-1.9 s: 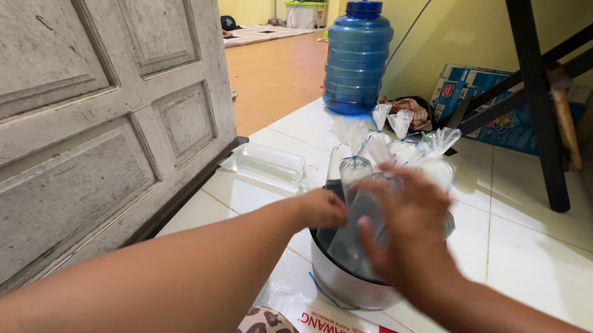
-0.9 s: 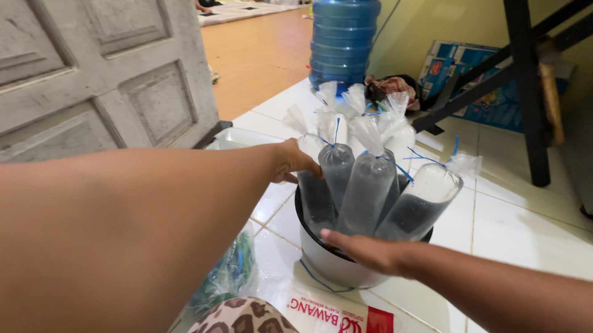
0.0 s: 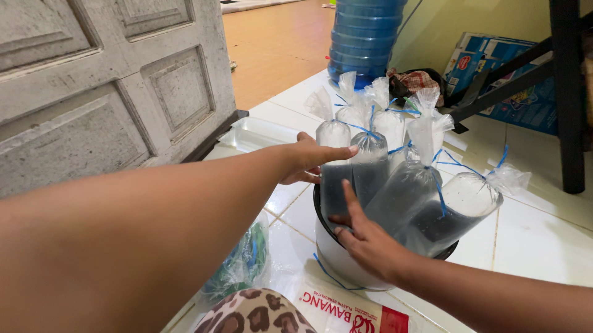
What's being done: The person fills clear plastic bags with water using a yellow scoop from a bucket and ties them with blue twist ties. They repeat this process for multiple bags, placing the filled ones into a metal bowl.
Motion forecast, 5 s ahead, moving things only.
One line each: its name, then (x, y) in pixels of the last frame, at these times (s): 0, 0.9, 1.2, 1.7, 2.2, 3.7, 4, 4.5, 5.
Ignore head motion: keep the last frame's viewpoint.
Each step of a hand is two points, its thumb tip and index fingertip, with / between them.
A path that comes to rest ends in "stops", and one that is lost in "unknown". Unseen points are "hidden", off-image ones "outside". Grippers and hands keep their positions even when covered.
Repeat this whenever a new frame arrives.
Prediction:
tied clear water bag: (267, 132) (267, 132) (300, 146) (252, 140) (331, 148) (385, 193) (385, 193) (385, 193) (360, 186)
tied clear water bag: (248, 143) (248, 143) (248, 143) (248, 143) (248, 143) (276, 167) (269, 159) (301, 102) outside
tied clear water bag: (403, 199) (411, 204) (411, 204) (411, 204) (411, 204) (411, 204) (411, 204) (411, 204) (411, 232)
left hand: (356, 148)/(314, 143) (295, 167)/(323, 126) (278, 178)/(307, 155) (277, 177)/(267, 133) (366, 102)/(304, 52) (268, 184)/(285, 159) (270, 174)/(277, 141) outside/(351, 2) (442, 273)/(415, 200)
right hand: (332, 227)/(346, 179) (341, 268)/(365, 191) (339, 263)/(360, 186) (349, 219)/(345, 191) (366, 237)/(375, 190) (358, 261)/(340, 206) (332, 246)/(329, 195) (297, 127)/(332, 98) (536, 86)/(533, 66)

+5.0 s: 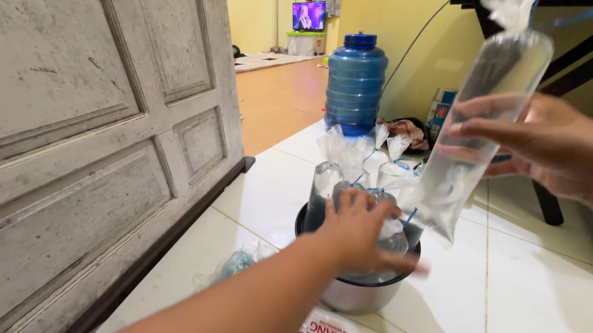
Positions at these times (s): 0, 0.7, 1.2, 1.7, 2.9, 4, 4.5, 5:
metal pot with dark rim: (357, 268) (357, 268) (357, 268) (357, 268) (357, 268) (393, 242) (460, 244) hidden
tied clear water bag: (350, 208) (344, 246) (340, 245) (328, 238) (326, 228) (384, 207) (453, 209) hidden
tied clear water bag: (479, 134) (406, 218) (409, 216) (390, 236) (376, 232) (439, 213) (522, 218) hidden
tied clear water bag: (385, 236) (367, 235) (372, 231) (358, 232) (355, 218) (412, 217) (492, 218) hidden
left hand: (411, 269)/(391, 216) (365, 214)/(379, 182) (364, 252)/(375, 192) (389, 200)/(375, 151) (338, 183)/(317, 163) (350, 242)/(353, 242) (414, 241)/(418, 232) (179, 205)/(188, 194)
right hand: (455, 133)/(460, 119) (421, 226)/(405, 186) (404, 216)/(406, 189) (381, 234)/(387, 206) (361, 216)/(377, 178) (444, 242)/(439, 248) (515, 254)/(509, 258) (251, 216)/(247, 219)

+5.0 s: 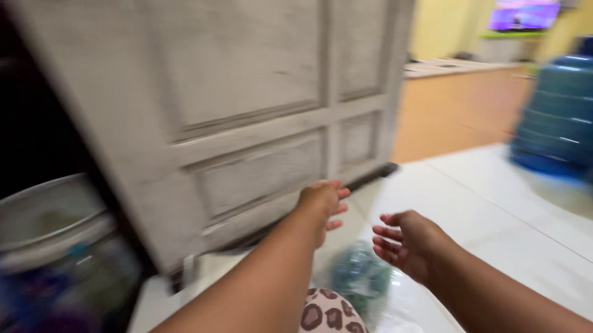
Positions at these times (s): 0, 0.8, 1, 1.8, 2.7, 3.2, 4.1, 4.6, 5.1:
long clear plastic bag: (208, 273) (208, 273) (208, 273) (208, 273) (158, 226) (115, 273) outside (22, 325) outside
left hand: (332, 188)/(339, 182) (59, 255)/(69, 253) (1, 269)/(20, 266) outside (65, 203)/(97, 197) (66, 199)/(86, 209) outside/(14, 262) outside outside
right hand: (389, 220)/(382, 221) (170, 258)/(167, 252) (123, 275)/(123, 268) (218, 313)/(231, 312) (158, 187)/(169, 183) (68, 213)/(103, 219) outside/(27, 305) outside outside

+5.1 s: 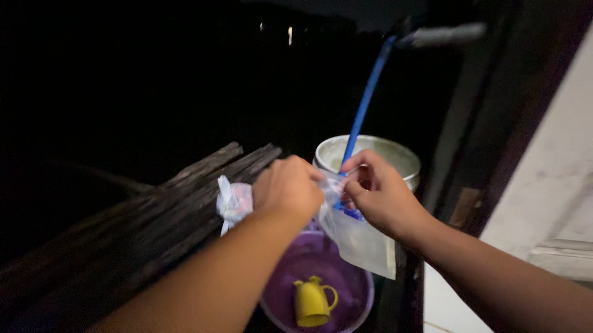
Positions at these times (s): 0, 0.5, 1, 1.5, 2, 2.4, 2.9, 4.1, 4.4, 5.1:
long clear plastic bag: (357, 231) (308, 202) (312, 226) (302, 230) (329, 250) (331, 251) (322, 257) (317, 263) (315, 266) (313, 274)
yellow scoop cup: (312, 303) (312, 303) (318, 299) (334, 258) (358, 179) (358, 172) (355, 157) (354, 150) (354, 142) (340, 256)
left hand: (313, 189)/(323, 178) (294, 189)/(301, 173) (297, 197)/(297, 196) (296, 199)/(296, 198) (324, 209)/(328, 205) (326, 208)/(330, 207) (321, 229)/(319, 223) (315, 233)/(320, 223) (315, 240)/(315, 222) (312, 245)/(314, 237)
right hand: (346, 186)/(343, 181) (350, 311)/(338, 300) (335, 327)/(340, 318) (361, 274)/(364, 291) (384, 178)/(389, 205) (381, 177)/(384, 187) (377, 164)/(385, 175) (374, 161)/(385, 166) (372, 157)/(385, 152) (356, 267)/(351, 258)

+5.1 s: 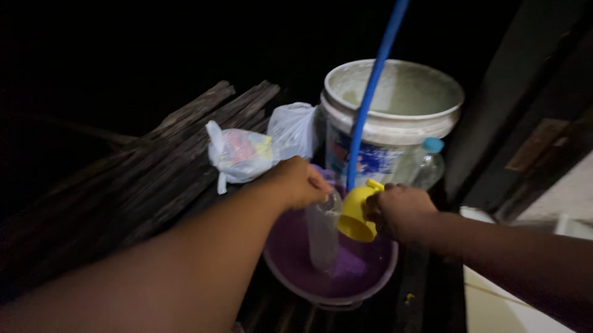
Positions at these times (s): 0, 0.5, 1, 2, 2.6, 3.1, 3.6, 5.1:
long clear plastic bag: (322, 231) (314, 229) (311, 219) (317, 214) (312, 218) (314, 215) (316, 214) (308, 217)
yellow scoop cup: (360, 214) (347, 259) (353, 243) (369, 123) (368, 99) (365, 83) (361, 77) (356, 219)
left hand: (323, 202)/(325, 192) (304, 191)/(312, 190) (300, 195)/(311, 182) (316, 191)/(324, 171) (317, 198)/(319, 168) (322, 183)/(322, 173) (313, 180)/(318, 166) (301, 180)/(311, 167)
right hand: (375, 223)/(368, 213) (367, 285)/(368, 270) (393, 238)/(398, 268) (404, 116)/(397, 140) (408, 99)/(408, 107) (406, 90)/(409, 96) (400, 90)/(407, 92) (390, 221)/(386, 234)

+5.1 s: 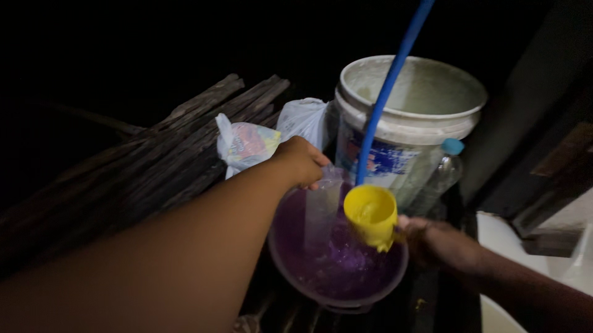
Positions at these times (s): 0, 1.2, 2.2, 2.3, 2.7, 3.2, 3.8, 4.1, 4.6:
long clear plastic bag: (321, 213) (322, 209) (335, 191) (346, 186) (376, 235) (404, 241) (447, 224) (410, 252) (455, 249)
yellow scoop cup: (372, 216) (381, 149) (362, 332) stops
left hand: (316, 175)/(326, 163) (317, 174)/(318, 151) (318, 166)/(322, 166) (340, 158)/(344, 148) (435, 156)/(423, 165) (439, 148)/(455, 168) (409, 65)/(405, 67) (369, 111)/(371, 115) (401, 66)/(396, 62)
right hand: (402, 221)/(397, 234) (427, 137)/(421, 155) (354, 129)/(358, 131) (366, 103)/(371, 104) (413, 79)/(422, 88) (428, 98)/(418, 106) (496, 153)/(404, 237) (382, 251)/(407, 216) (458, 212)/(378, 237)

